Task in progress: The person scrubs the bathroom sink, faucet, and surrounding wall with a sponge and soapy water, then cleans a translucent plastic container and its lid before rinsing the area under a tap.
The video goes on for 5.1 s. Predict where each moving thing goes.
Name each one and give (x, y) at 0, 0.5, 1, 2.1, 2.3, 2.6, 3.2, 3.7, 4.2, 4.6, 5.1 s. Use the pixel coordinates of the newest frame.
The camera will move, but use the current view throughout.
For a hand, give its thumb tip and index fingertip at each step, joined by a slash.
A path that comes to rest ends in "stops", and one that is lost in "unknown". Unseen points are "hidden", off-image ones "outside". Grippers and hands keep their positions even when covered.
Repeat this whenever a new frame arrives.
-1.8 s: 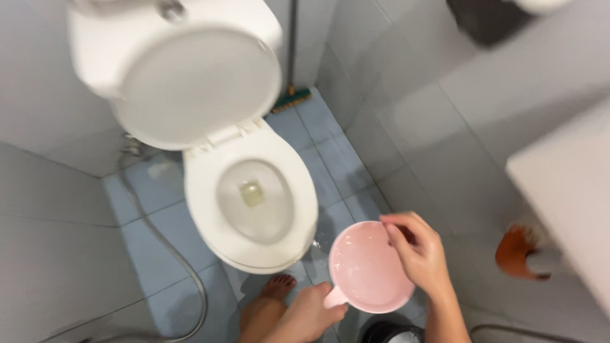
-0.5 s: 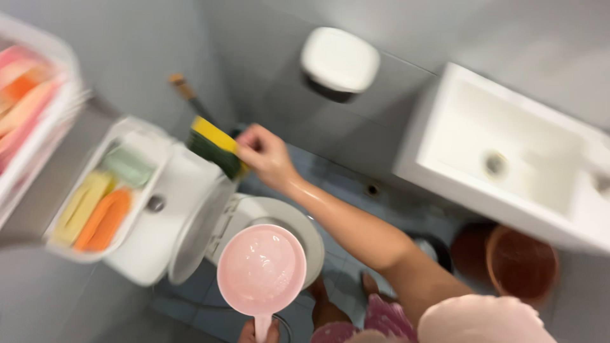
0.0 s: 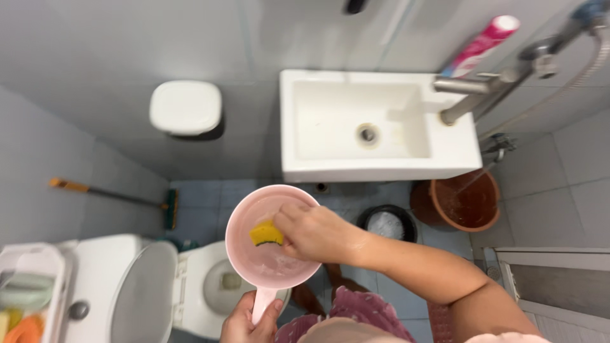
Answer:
pink plastic water dipper: (274, 238) (313, 194) (300, 173) (311, 154) (311, 154) (307, 156) (302, 167) (300, 158) (300, 147) (318, 136) (296, 138)
yellow and green sponge: (267, 232) (317, 179) (317, 179) (329, 120) (371, 110) (352, 133) (387, 148) (383, 155) (414, 143) (443, 131) (439, 144)
left hand: (278, 304)/(273, 297) (324, 250)/(317, 251) (325, 226)/(317, 230) (312, 212)/(313, 204) (314, 210)/(312, 201) (319, 210)/(307, 201) (315, 219)/(304, 213) (314, 211)/(305, 204) (310, 205)/(302, 195) (325, 196)/(322, 190) (301, 201)/(303, 198)
right hand: (284, 242)/(280, 226) (401, 134)/(397, 132) (366, 140)/(374, 140) (340, 131)/(323, 107) (374, 113)/(368, 96) (355, 138)/(354, 134) (399, 149)/(395, 147) (384, 164)/(376, 152) (412, 151)/(419, 151) (433, 145)/(442, 126) (428, 142)/(436, 143)

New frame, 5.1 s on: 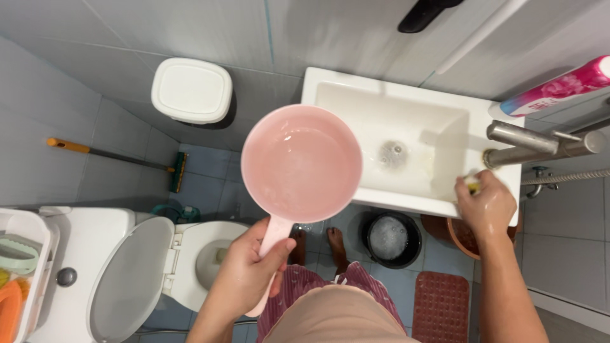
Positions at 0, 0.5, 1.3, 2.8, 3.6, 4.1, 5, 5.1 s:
pink plastic water dipper: (301, 166) (194, 116) (168, 117) (260, 147) (275, 163) (270, 162) (276, 161) (278, 163)
yellow and green sponge: (473, 185) (458, 175) (331, 128) hidden (455, 104) (344, 76) (339, 174) (339, 160)
left hand: (290, 242)/(294, 236) (210, 183)/(211, 189) (195, 184)/(196, 176) (265, 224)/(258, 202) (267, 233)/(264, 211) (267, 231)/(262, 210) (275, 227)/(275, 212) (278, 229)/(274, 214)
right hand: (459, 181)/(470, 183) (449, 189)/(449, 180) (331, 137)/(332, 120) (403, 112)/(402, 88) (452, 123)/(459, 107) (344, 90)/(343, 83) (354, 195)/(334, 185) (343, 191)/(322, 175)

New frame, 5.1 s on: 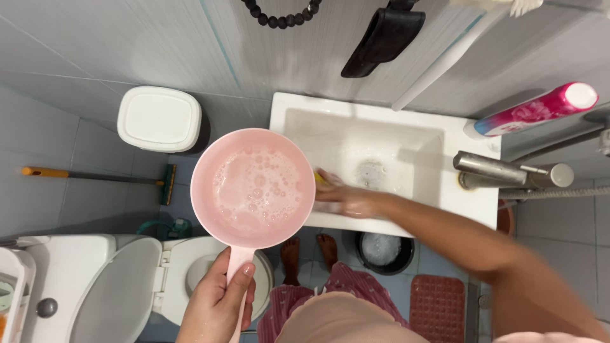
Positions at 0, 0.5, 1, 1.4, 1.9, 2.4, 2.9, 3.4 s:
pink plastic water dipper: (253, 191) (248, 184) (256, 184) (255, 178) (251, 183) (258, 179) (270, 185) (346, 201)
yellow and green sponge: (320, 179) (309, 185) (319, 143) (318, 153) (414, 152) (421, 153) (468, 197) (489, 193)
left hand: (252, 261)/(251, 242) (252, 253)/(258, 251) (258, 254)/(259, 241) (259, 247)/(262, 248) (258, 253)/(258, 239) (260, 250)/(260, 234) (270, 257)/(272, 238) (340, 274)/(335, 248)
right hand: (325, 211)/(304, 194) (308, 202)/(297, 193) (317, 164)/(299, 154) (316, 175)/(295, 162) (405, 172)/(405, 160) (409, 175)/(410, 154) (461, 208)/(468, 193) (483, 197)/(491, 191)

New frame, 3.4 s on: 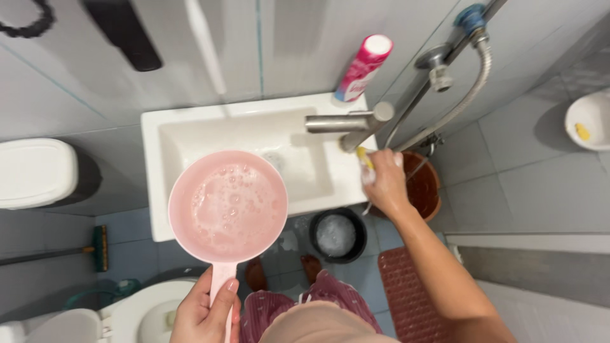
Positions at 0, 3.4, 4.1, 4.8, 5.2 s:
pink plastic water dipper: (228, 208) hidden (275, 222) (328, 206) (330, 205)
yellow and green sponge: (365, 159) (407, 171) (407, 171) (364, 158) (316, 195)
pink toiletry bottle: (363, 69) outside hidden hidden hidden
right hand: (364, 165)/(369, 158) outside outside (374, 172)/(367, 158) (339, 197)/(322, 184)

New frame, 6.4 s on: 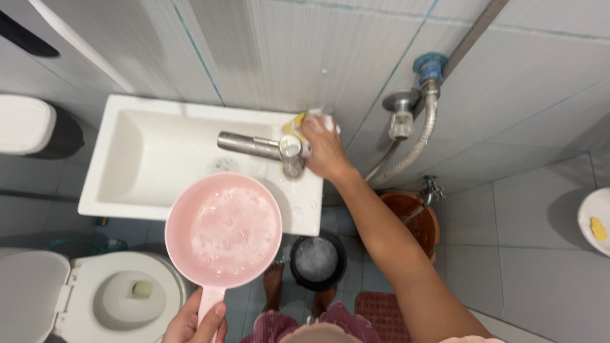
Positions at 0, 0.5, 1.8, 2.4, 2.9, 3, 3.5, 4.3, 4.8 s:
pink plastic water dipper: (223, 232) (222, 229) (196, 225) (193, 224) (201, 228) (204, 233) (195, 241) (209, 236) (187, 228)
yellow and green sponge: (299, 124) (311, 164) (282, 202) (315, 170) (318, 143) (318, 133) (325, 154) (321, 206) (260, 196)
left hand: (222, 307)/(217, 276) (223, 302)/(224, 280) (185, 295)/(192, 273) (182, 302)/(186, 277) (195, 304)/(191, 279) (204, 306)/(201, 284) (202, 312)/(197, 292) (218, 308)/(217, 288) (178, 296)/(186, 288)
right hand: (308, 156)/(301, 132) (306, 183)/(303, 169) (282, 214)/(277, 201) (306, 187)/(317, 161) (310, 172)/(315, 140) (314, 149)/(321, 131) (322, 166)/(318, 159) (317, 221)/(314, 199) (254, 228)/(245, 204)

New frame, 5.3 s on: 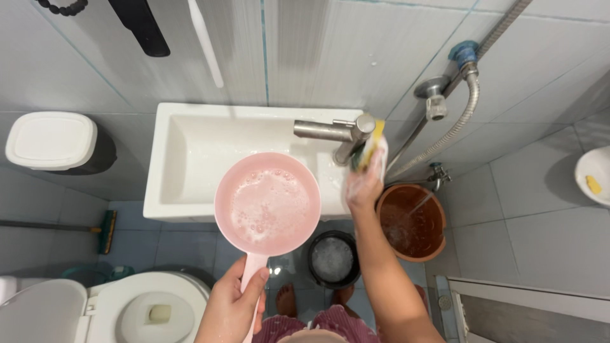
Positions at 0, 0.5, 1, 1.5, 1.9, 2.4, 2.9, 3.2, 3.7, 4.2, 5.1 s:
yellow and green sponge: (370, 146) (337, 151) (338, 152) (347, 162) (361, 152) (374, 153) (323, 120) (327, 124) (331, 126) (336, 157) (357, 138)
left hand: (269, 265)/(270, 260) (262, 269)/(259, 250) (271, 271)/(266, 252) (268, 272)/(273, 257) (264, 276)/(268, 259) (264, 276)/(265, 257) (266, 277)/(270, 264) (262, 276)/(265, 259) (263, 275)/(266, 258) (262, 276)/(264, 260) (275, 269)/(276, 263)
right hand: (380, 154)/(373, 137) (346, 159)/(332, 138) (333, 146)/(337, 135) (336, 169)/(354, 147) (345, 150)/(362, 134) (368, 149)/(380, 139) (319, 148)/(319, 129) (329, 153)/(321, 138) (335, 154)/(327, 141) (342, 179)/(332, 173) (379, 132)/(364, 125)

